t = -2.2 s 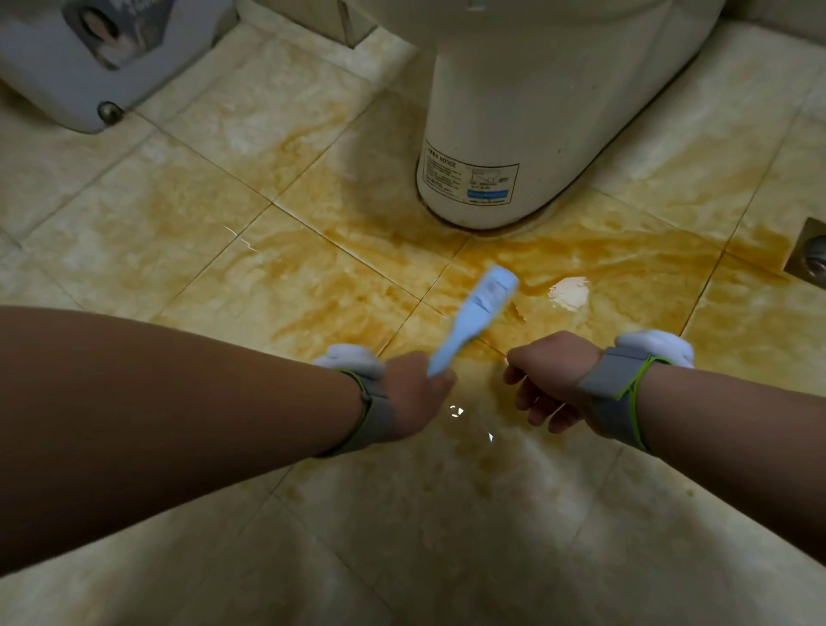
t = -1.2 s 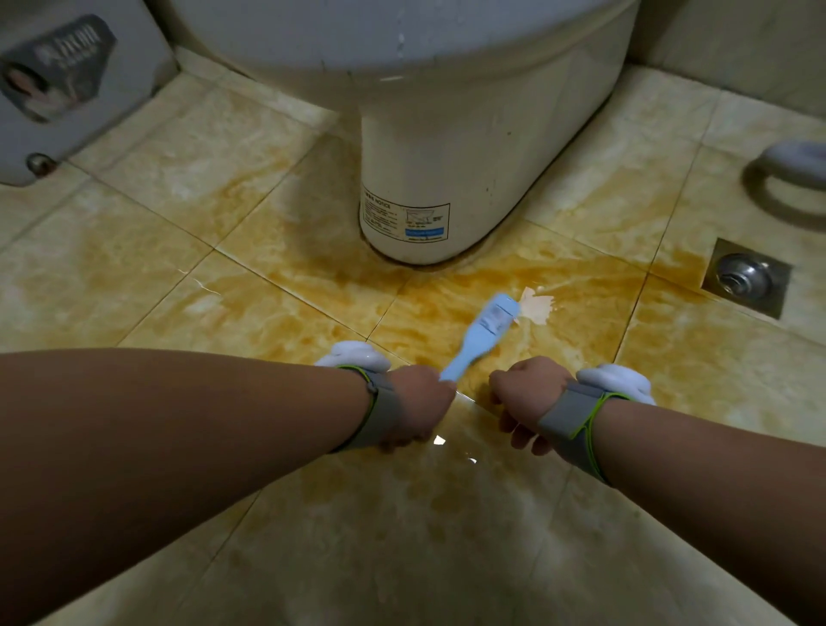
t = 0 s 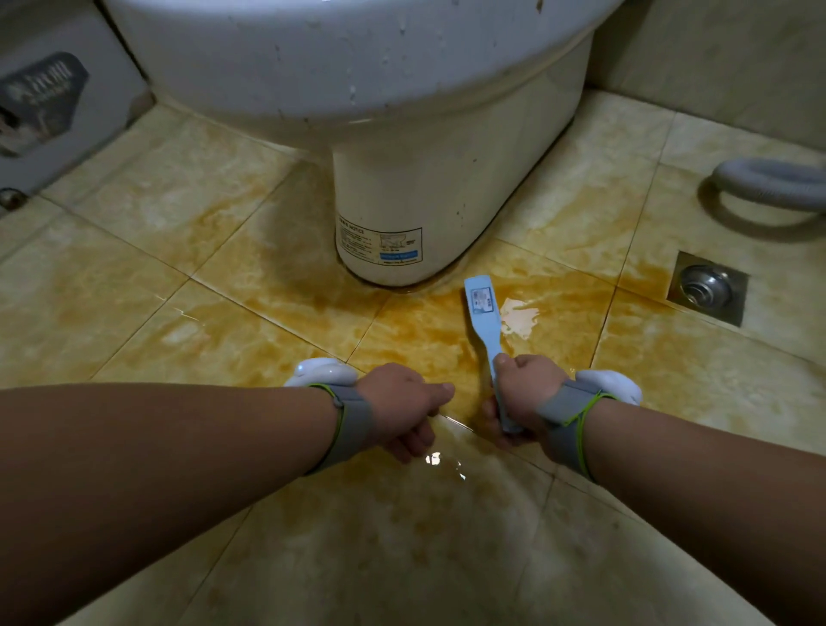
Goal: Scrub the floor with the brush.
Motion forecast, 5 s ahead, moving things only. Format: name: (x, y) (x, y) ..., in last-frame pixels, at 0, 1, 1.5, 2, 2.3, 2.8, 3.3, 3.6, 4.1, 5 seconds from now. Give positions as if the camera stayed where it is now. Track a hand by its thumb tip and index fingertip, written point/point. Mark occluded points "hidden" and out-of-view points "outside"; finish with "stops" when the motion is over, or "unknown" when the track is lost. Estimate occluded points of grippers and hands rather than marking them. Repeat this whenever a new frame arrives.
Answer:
light blue scrub brush: (490, 341) (618, 323) (531, 316) (547, 326) (610, 352) (569, 357) (570, 371) (638, 373) (701, 358) (623, 325)
left hand: (457, 384)/(440, 413) (503, 356)/(495, 365) (499, 355)/(492, 361) (472, 380)/(467, 383) (444, 406)/(438, 410) (423, 413)/(420, 417) (414, 427)/(415, 428) (449, 425)/(442, 416) (506, 394)/(507, 380) (495, 374)/(498, 358)
right hand: (502, 366)/(497, 391) (609, 339)/(599, 362) (547, 332)/(541, 353) (557, 349)/(553, 375) (602, 373)/(598, 392) (574, 374)/(567, 399) (588, 393)/(584, 420) (665, 405)/(655, 431) (701, 373)/(689, 406) unknown

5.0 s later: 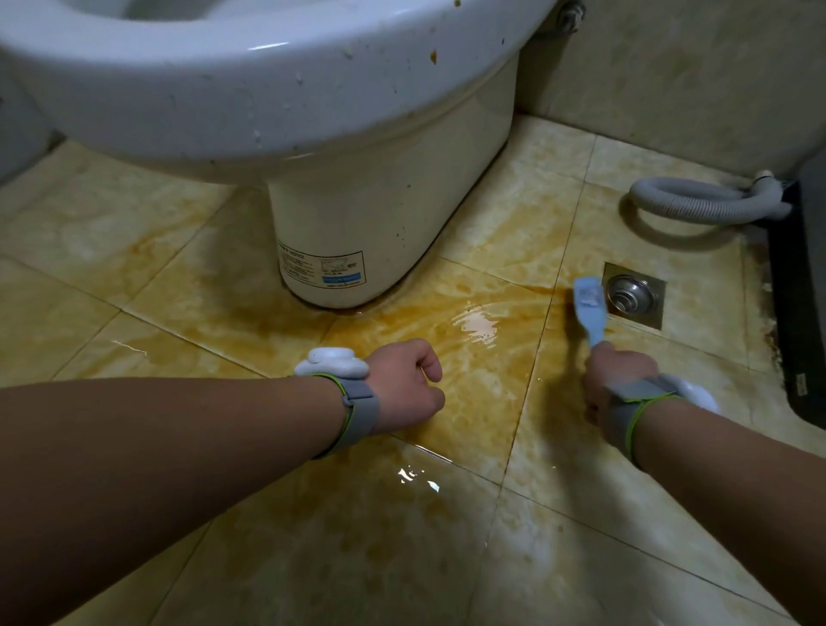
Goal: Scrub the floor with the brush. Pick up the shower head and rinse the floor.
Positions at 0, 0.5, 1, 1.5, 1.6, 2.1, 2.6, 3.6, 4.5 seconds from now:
light blue scrub brush: (554, 336) (517, 322) (504, 345) (398, 377) (304, 389) outside hidden hidden hidden
left hand: (437, 391)/(439, 376) (396, 409)/(395, 403) (374, 434)/(378, 433) (322, 419)/(322, 418) (279, 416)/(275, 422) outside unknown

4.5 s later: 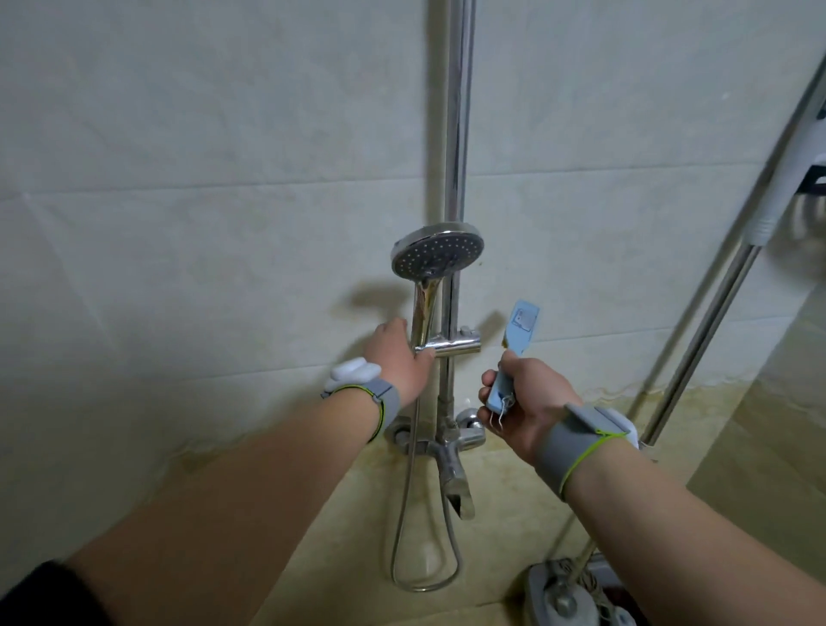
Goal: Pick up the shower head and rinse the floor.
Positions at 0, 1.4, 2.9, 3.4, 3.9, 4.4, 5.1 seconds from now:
light blue scrub brush: (511, 352) (544, 447) (541, 467) (566, 491) outside outside outside
chrome and pink shower head: (430, 279) (554, 456) (540, 470) (574, 502) outside outside outside
chrome faucet lever: (457, 490) (457, 490) (451, 459) (445, 479) (445, 479) (445, 479) hidden
left hand: (430, 344)/(407, 327) (495, 485)/(481, 485) (448, 457)/(438, 464) (508, 502)/(502, 496) outside outside outside
right hand: (502, 357)/(492, 367) (525, 448)/(520, 470) (522, 469)/(519, 496) (543, 490)/(540, 517) outside outside outside

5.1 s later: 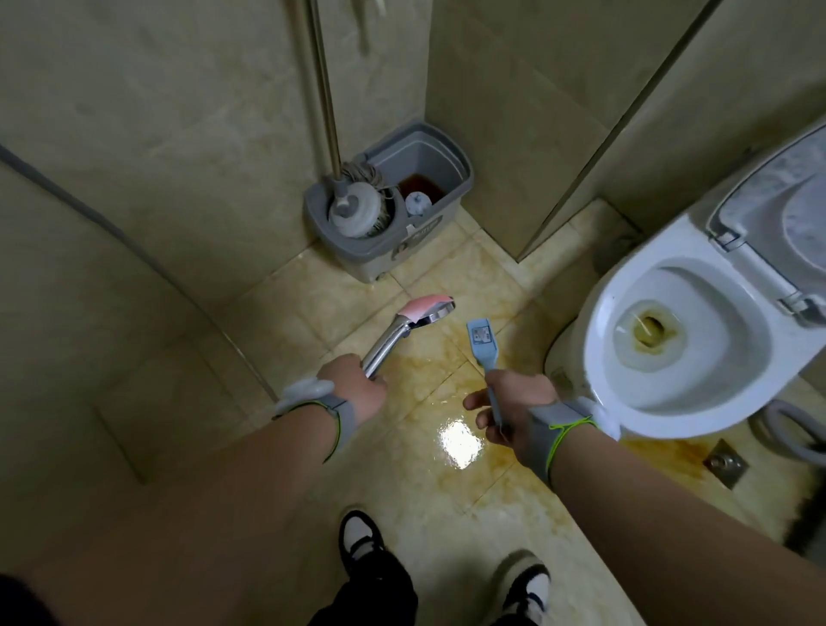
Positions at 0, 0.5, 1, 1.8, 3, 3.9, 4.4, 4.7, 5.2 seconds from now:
light blue scrub brush: (489, 365) (491, 381) (478, 357) (512, 385) (499, 385) (481, 338) (521, 386) (505, 371) (520, 385)
chrome and pink shower head: (401, 327) (441, 354) (445, 348) (470, 358) (476, 365) (457, 331) (487, 352) (489, 355) (496, 363)
left hand: (383, 372)/(367, 383) (431, 381)/(418, 383) (436, 368)/(426, 372) (458, 379)/(449, 382) (462, 385)/(453, 388) (449, 360)/(443, 358) (471, 376)/(466, 374) (469, 380)/(466, 377) (474, 386)/(471, 383)
right hand: (491, 380)/(482, 396) (492, 388)/(494, 400) (479, 365)/(471, 371) (503, 397)/(499, 396) (498, 402)/(496, 401) (474, 351)/(472, 351) (501, 394)/(500, 394) (507, 378)/(501, 385) (515, 396)/(510, 399)

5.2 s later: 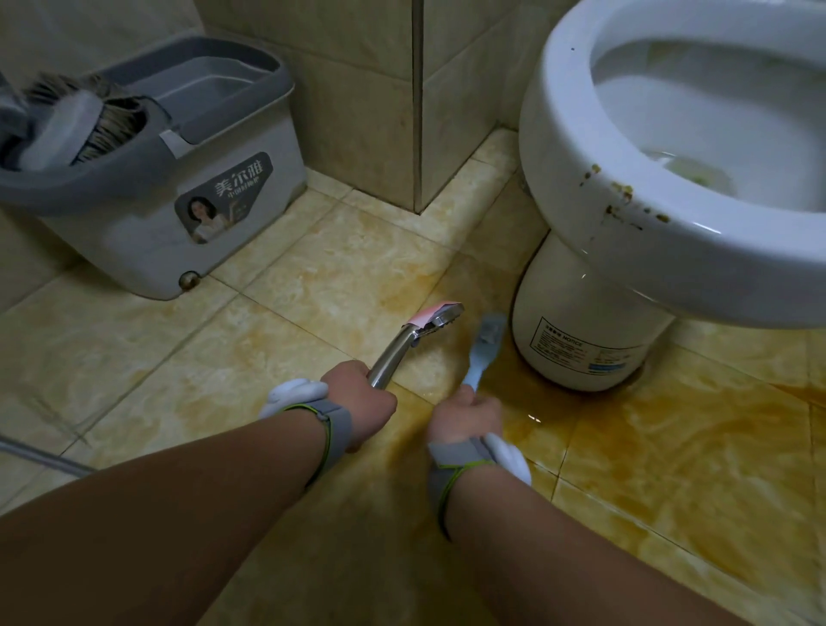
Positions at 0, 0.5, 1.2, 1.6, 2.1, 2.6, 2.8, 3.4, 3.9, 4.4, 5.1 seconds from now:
light blue scrub brush: (478, 365) (536, 428) (470, 408) (498, 441) (326, 451) (363, 448) (352, 465) (377, 488) (490, 476) (470, 486) (369, 556)
chrome and pink shower head: (412, 333) (424, 362) (400, 382) (352, 406) (268, 423) (279, 447) (257, 460) (264, 495) (368, 493) (352, 490) (303, 520)
left hand: (382, 398)/(375, 396) (394, 429)/(382, 428) (374, 454)/(365, 455) (342, 476)/(319, 497) (270, 489)/(246, 523) (282, 502)/(241, 552) (267, 519)/(216, 584) (266, 608)/(225, 617) (369, 602)/(317, 617) (363, 590)/(311, 620) outside
right hand: (473, 389)/(470, 405) (530, 454)/(530, 471) (477, 436)/(474, 450) (503, 466)/(502, 481) (345, 473)/(355, 502) (376, 480)/(378, 497) (377, 486)/(377, 505) (406, 508)/(411, 527) (521, 499)/(532, 522) (508, 505)/(521, 524) (407, 568)/(421, 585)

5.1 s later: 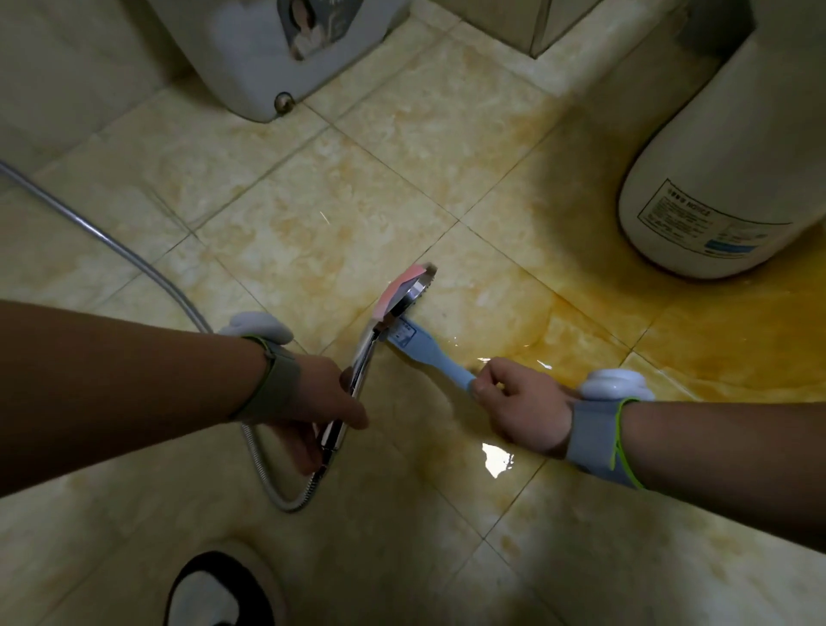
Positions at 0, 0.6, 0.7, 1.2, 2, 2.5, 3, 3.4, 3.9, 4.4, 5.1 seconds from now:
light blue scrub brush: (439, 359) (492, 410) (523, 404) (472, 466) (511, 366) (465, 372) (634, 354) (629, 329) (659, 308) (566, 443) (673, 366)
chrome and pink shower head: (379, 324) (433, 356) (426, 369) (404, 398) (386, 363) (373, 351) (475, 330) (513, 295) (525, 290) (474, 379) (519, 349)
left hand: (365, 423)/(342, 415) (401, 447)/(380, 439) (393, 460)/(371, 452) (361, 486)/(336, 476) (359, 449)/(342, 438) (351, 441)/(337, 436) (442, 413)/(424, 404) (493, 381)/(462, 384) (510, 371)/(478, 379) (454, 469)/(440, 455) (497, 435)/(475, 434)
right hand: (471, 376)/(483, 390) (536, 426)/(555, 448) (570, 424)/(589, 446) (527, 483)/(552, 499) (535, 393)/(545, 406) (500, 381)/(508, 389) (644, 388)/(652, 398) (658, 368)/(655, 371) (652, 345)/(656, 349) (624, 474)/(639, 483) (723, 405)/(736, 418)

